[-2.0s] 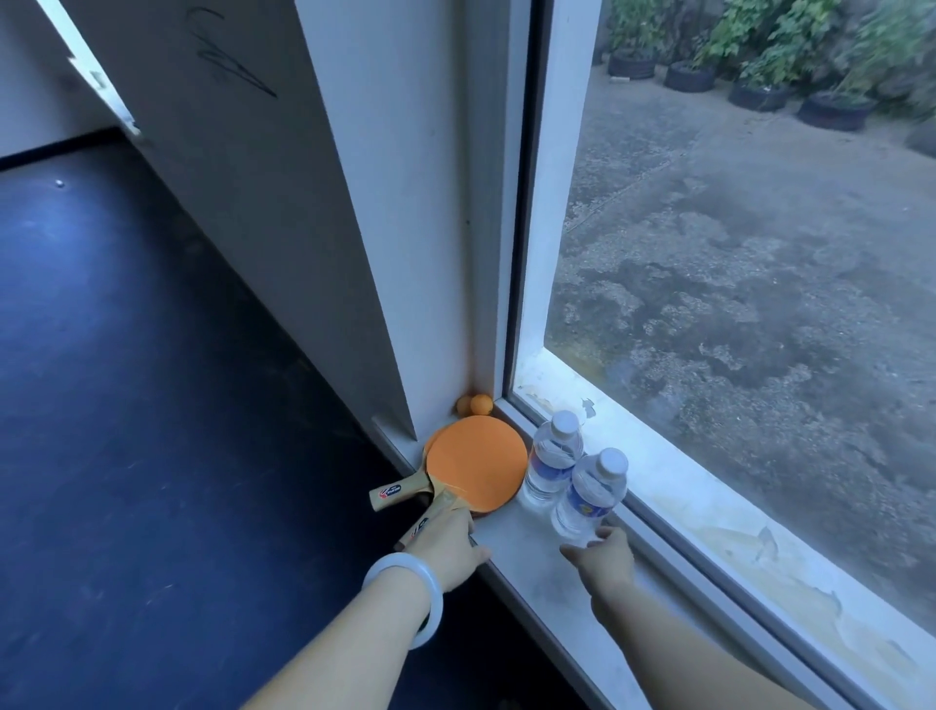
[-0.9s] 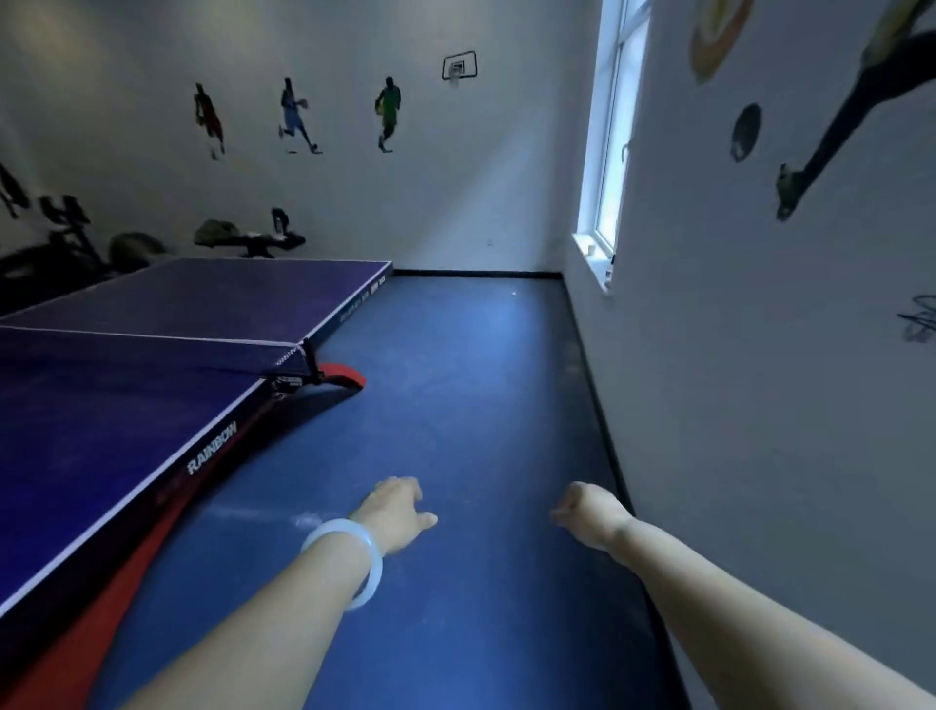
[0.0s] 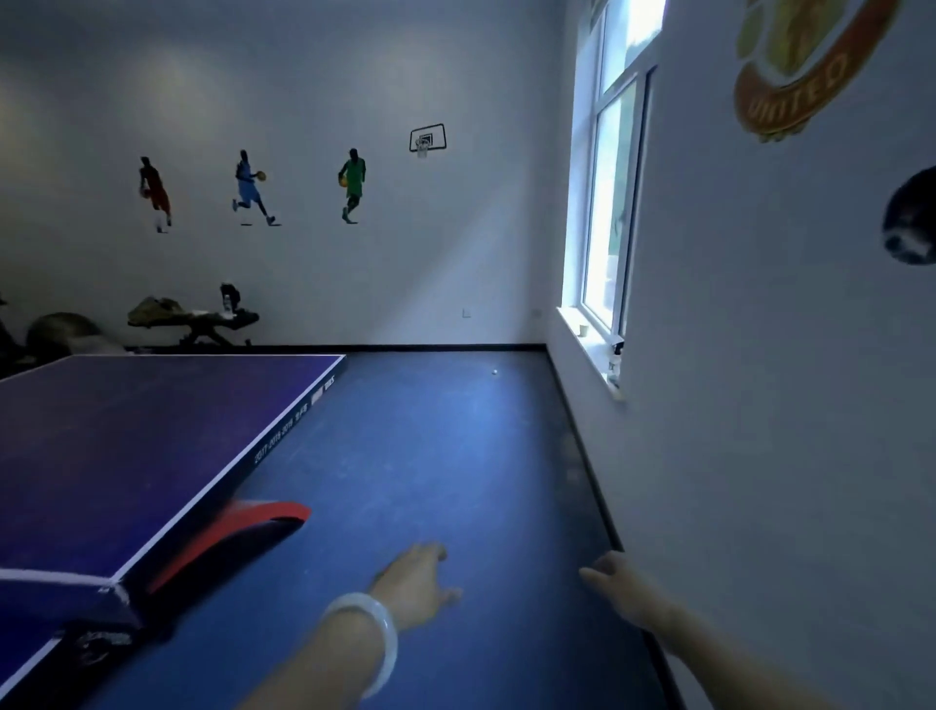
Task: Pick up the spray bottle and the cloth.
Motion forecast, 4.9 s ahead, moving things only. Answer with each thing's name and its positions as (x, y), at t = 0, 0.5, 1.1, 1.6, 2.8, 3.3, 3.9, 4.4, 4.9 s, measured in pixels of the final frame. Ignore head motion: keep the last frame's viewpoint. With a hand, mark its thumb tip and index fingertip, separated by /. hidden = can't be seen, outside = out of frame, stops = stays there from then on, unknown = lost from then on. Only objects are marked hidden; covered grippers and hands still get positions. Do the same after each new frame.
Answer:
clear spray bottle with black trigger: (616, 365) (616, 365) (616, 365) (616, 365) (616, 365) (620, 364) (588, 343) (554, 342) (494, 332)
gray cleaning cloth: hidden (620, 381) (620, 381) (620, 381) (620, 381) (624, 381) (619, 379) (602, 371) (527, 344)
left hand: (461, 586)/(440, 545) (461, 415)/(452, 400) (521, 357)/(514, 350) (528, 333)/(525, 331) (601, 348)/(601, 348) (621, 361)/(625, 358) (592, 343)/(593, 337) (559, 340)/(558, 337) (498, 329)/(495, 328)
right hand: (579, 578)/(596, 589) (559, 434)/(572, 435) (580, 366)/(587, 372) (570, 337)/(578, 344) (612, 366)/(632, 369) (615, 380)/(630, 380) (605, 382)/(619, 379) (593, 374)/(597, 375) (528, 345)/(532, 344)

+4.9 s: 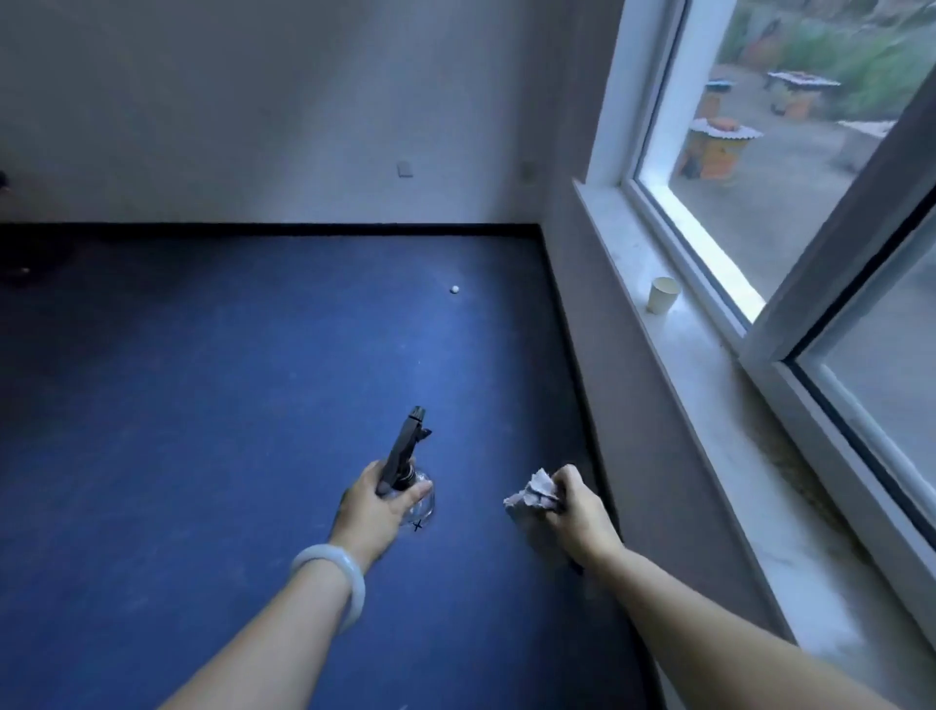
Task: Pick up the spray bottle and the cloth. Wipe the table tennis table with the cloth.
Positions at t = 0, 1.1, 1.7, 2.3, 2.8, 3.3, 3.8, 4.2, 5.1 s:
gray cleaning cloth: (538, 507) outside hidden hidden hidden hidden hidden hidden hidden
right hand: (541, 510)/(558, 502) outside unknown

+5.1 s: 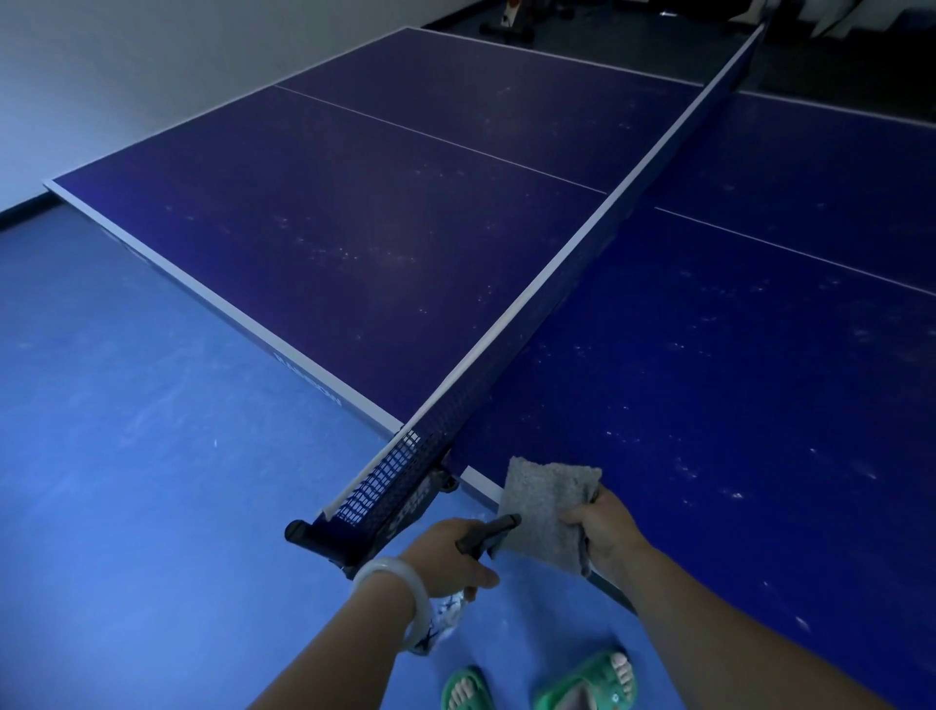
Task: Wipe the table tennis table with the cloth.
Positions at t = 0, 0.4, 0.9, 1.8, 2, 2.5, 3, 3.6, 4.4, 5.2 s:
clear spray bottle with black trigger: (456, 586) (465, 567) (439, 541) (420, 546) (417, 547) (420, 545) (412, 546) (435, 515) (489, 407) (481, 407)
gray cleaning cloth: (550, 512) (550, 513) (572, 450) (549, 436) (514, 449) (510, 418) (480, 444) (532, 448) (576, 470) (625, 513)
left hand: (496, 573)/(497, 555) (503, 552)/(506, 527) (473, 510)/(462, 493) (447, 508)/(435, 502) (443, 507)/(429, 503) (453, 509)/(439, 499) (443, 506)/(431, 486) (470, 485)/(455, 476) (521, 397)/(500, 354) (557, 458)/(539, 420)
right hand: (557, 520)/(554, 488) (555, 519)/(553, 488) (585, 438)/(571, 421) (527, 445)/(538, 407) (494, 464)/(496, 420) (495, 436)/(500, 390) (452, 463)/(462, 417) (506, 466)/(513, 420) (551, 487)/(563, 440) (609, 530)/(607, 493)

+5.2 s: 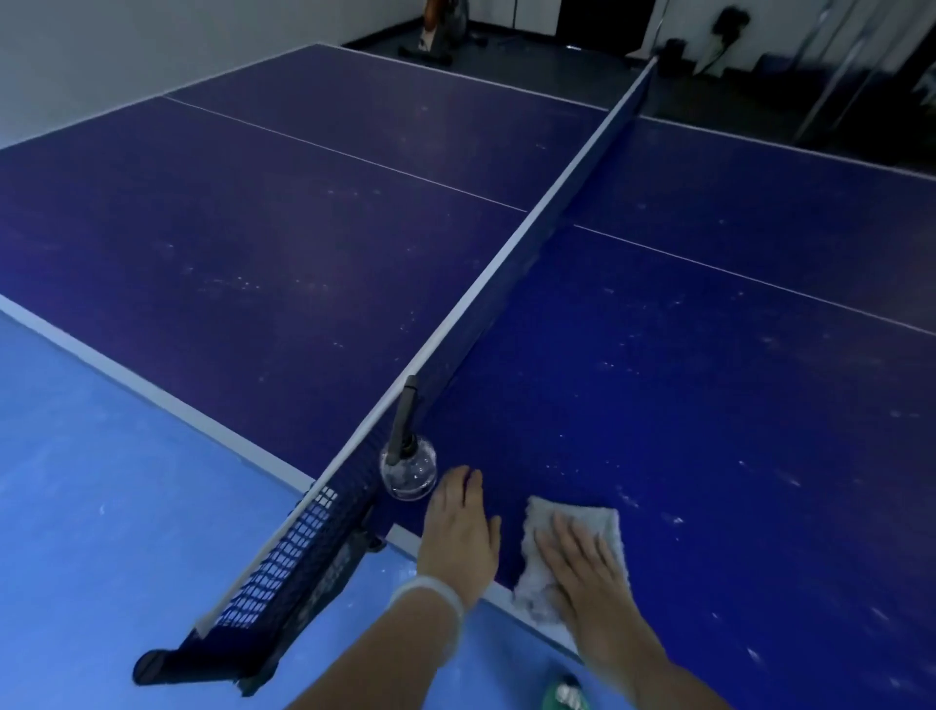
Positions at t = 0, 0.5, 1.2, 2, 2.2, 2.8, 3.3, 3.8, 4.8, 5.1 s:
gray cleaning cloth: (570, 556) (602, 498) (619, 407) (503, 407) (507, 362) (550, 349) (645, 399) (622, 458) (743, 626) (740, 658)
left hand: (494, 504)/(472, 461) (505, 494)/(466, 486) (502, 483)/(462, 484) (503, 494)/(464, 484) (503, 493)/(466, 480) (502, 493)/(466, 477) (504, 491)/(464, 477) (506, 489)/(464, 482) (503, 503)/(464, 477) (499, 502)/(463, 475)
right hand: (555, 579)/(550, 534) (594, 520)/(580, 475) (601, 417)/(602, 385) (490, 427)/(475, 390) (497, 376)/(489, 346) (533, 360)/(535, 335) (623, 404)/(631, 374) (591, 440)/(604, 415) (702, 579)/(734, 555) (694, 644)/(698, 599)

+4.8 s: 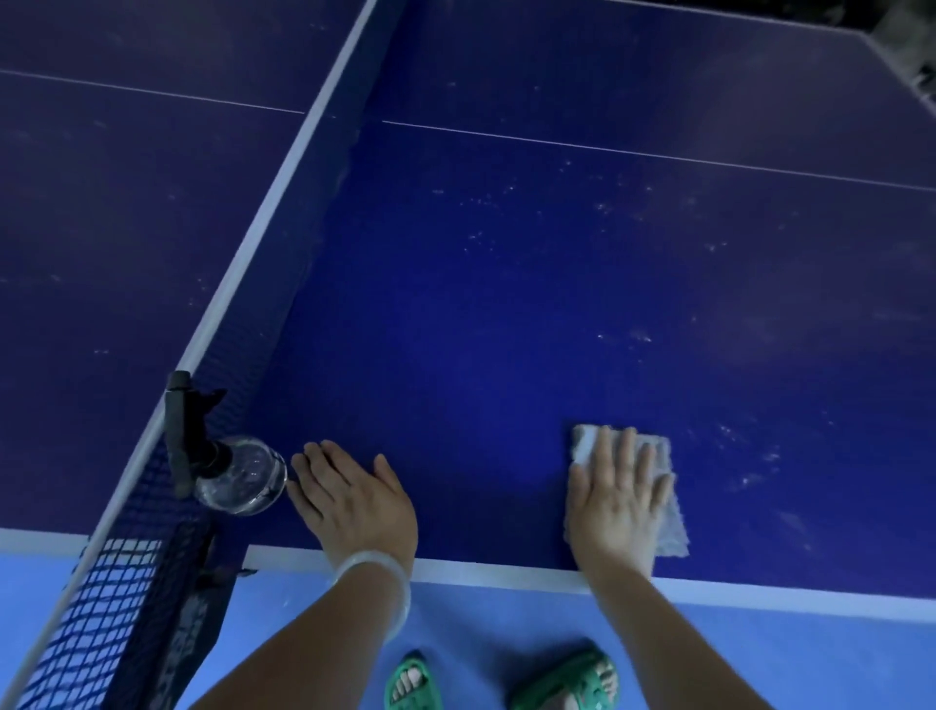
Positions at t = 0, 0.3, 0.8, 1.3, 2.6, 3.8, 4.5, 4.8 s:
gray cleaning cloth: (626, 490) (628, 520) (676, 499) (652, 416) (658, 409) (804, 529) (915, 524) (845, 424)
left hand: (375, 467)/(322, 457) (370, 469)/(320, 455) (513, 419)/(453, 396) (512, 420)/(452, 401) (510, 425)/(453, 404) (560, 443)/(524, 404) (691, 423)/(648, 390) (693, 424)/(647, 387)
right hand: (584, 463)/(607, 429) (589, 527)/(585, 481) (647, 521)/(628, 478) (630, 453)/(612, 400) (627, 435)/(612, 389) (763, 512)/(769, 472) (870, 494)/(882, 474) (809, 439)/(793, 393)

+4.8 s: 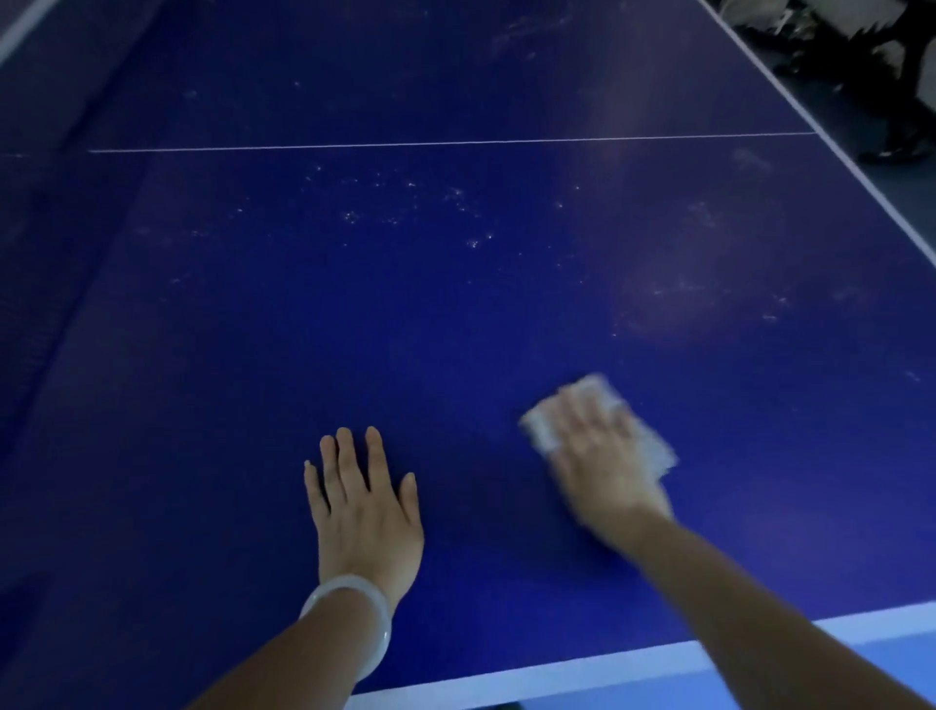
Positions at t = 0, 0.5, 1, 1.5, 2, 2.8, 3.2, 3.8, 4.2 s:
gray cleaning cloth: (598, 435) (556, 402) (458, 372) (647, 380) (738, 484) (731, 604) (735, 584) outside (736, 468)
left hand: (404, 477)/(364, 435) (402, 476)/(365, 440) (402, 477)/(365, 446) (402, 476)/(366, 445) (402, 482)/(365, 442) (405, 482)/(366, 440) (429, 485)/(399, 440) (614, 460)/(559, 422) (615, 458)/(557, 420)
right hand: (563, 459)/(547, 406) (525, 430)/(510, 378) (420, 389)/(419, 340) (610, 358)/(642, 337) (697, 451)/(732, 429) (687, 573)/(710, 526) (689, 569)/(704, 521) (921, 513)/outside (712, 494)/(679, 442)

